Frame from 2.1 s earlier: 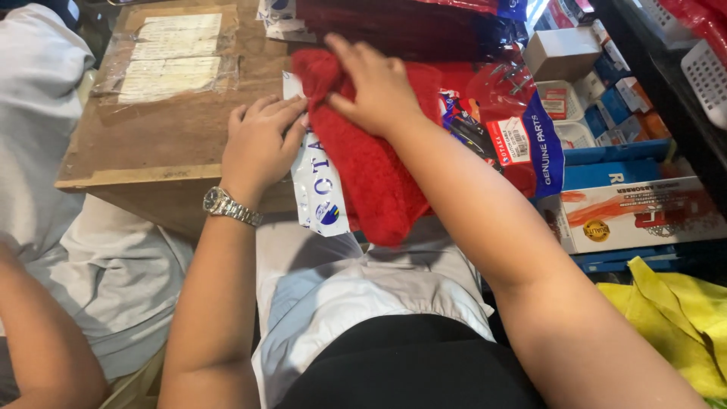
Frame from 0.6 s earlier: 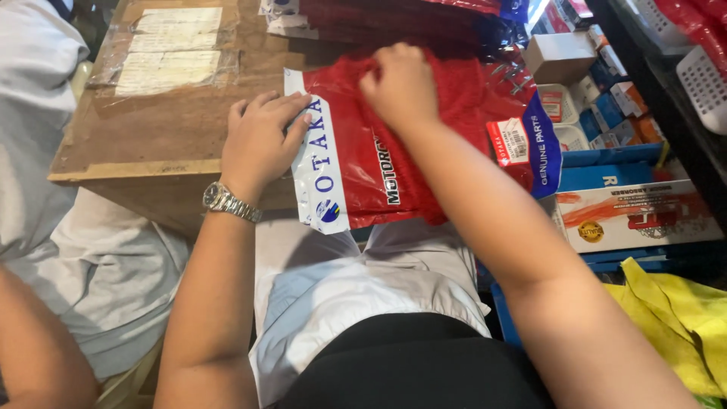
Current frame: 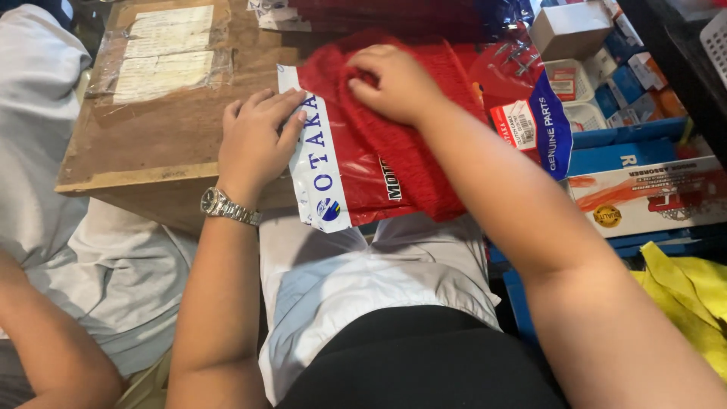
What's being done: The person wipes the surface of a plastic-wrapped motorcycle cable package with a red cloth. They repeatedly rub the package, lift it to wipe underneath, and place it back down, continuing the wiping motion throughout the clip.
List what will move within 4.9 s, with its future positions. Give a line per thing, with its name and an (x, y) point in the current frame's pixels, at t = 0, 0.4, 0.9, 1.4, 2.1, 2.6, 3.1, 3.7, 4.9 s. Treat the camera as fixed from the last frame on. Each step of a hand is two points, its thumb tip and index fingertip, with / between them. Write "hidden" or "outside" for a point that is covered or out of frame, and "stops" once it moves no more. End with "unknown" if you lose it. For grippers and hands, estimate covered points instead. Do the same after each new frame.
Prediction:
red cloth: (403, 131) (461, 124) (509, 116) (512, 127) (376, 139) (425, 125) (488, 152) (368, 174) (454, 134)
plastic motorcycle cable package: (420, 136) (419, 135) (424, 128) (426, 132) (435, 135) (419, 132) (416, 137) (424, 124) (434, 138)
left hand: (303, 113)/(303, 96) (306, 113)/(306, 97) (306, 111)/(306, 95) (305, 112)/(306, 95) (301, 116)/(303, 97) (302, 115)/(301, 101) (298, 118)/(299, 102) (295, 112)/(298, 99) (320, 120)/(326, 97)
right hand: (356, 84)/(351, 69) (423, 65)/(419, 47) (498, 40)/(501, 28) (472, 77)/(479, 50) (327, 80)/(328, 56) (397, 69)/(387, 47) (457, 147)/(457, 118) (310, 214)/(289, 175) (394, 155)/(394, 106)

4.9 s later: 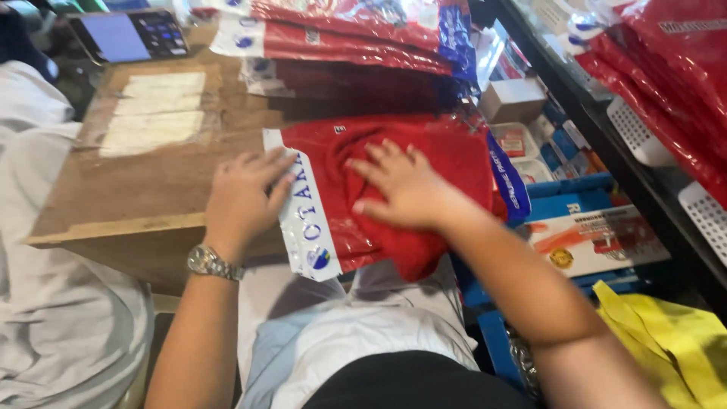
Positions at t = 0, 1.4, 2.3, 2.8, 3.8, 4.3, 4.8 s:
red cloth: (409, 187) (510, 139) (440, 202) (439, 187) (335, 200) (411, 185) (443, 196)
plastic motorcycle cable package: (392, 191) (338, 172) (369, 188) (372, 186) (400, 184) (349, 191) (373, 192)
left hand: (289, 177)/(294, 157) (272, 235)/(282, 233) (278, 213)/(297, 232) (272, 187)/(272, 182) (270, 183)/(273, 169) stops
right hand: (356, 207)/(356, 164) (481, 153)/(517, 162) (410, 229)/(419, 177) (405, 164)/(437, 133) (274, 197)/(289, 146) (353, 159)/(377, 129) (407, 195)/(432, 156)

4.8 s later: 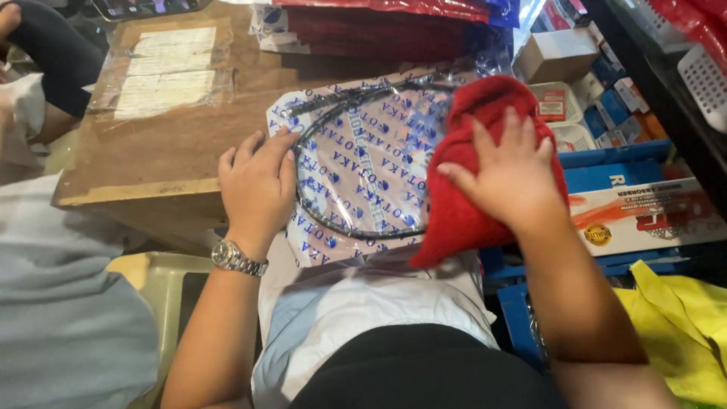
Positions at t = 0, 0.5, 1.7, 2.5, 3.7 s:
red cloth: (483, 170) (364, 199) (497, 175) (534, 165) (493, 121)
plastic motorcycle cable package: (403, 165) (423, 142) (409, 168) (404, 183) (226, 180)
left hand: (288, 154)/(299, 137) (287, 161)/(292, 146) (279, 205)/(300, 172) (313, 198)/(320, 193) (85, 368)/(55, 378)
right hand: (441, 168)/(472, 124) (319, 254)/(311, 185) (488, 210)/(497, 180) (551, 172)/(547, 141) (455, 224)/(415, 145)

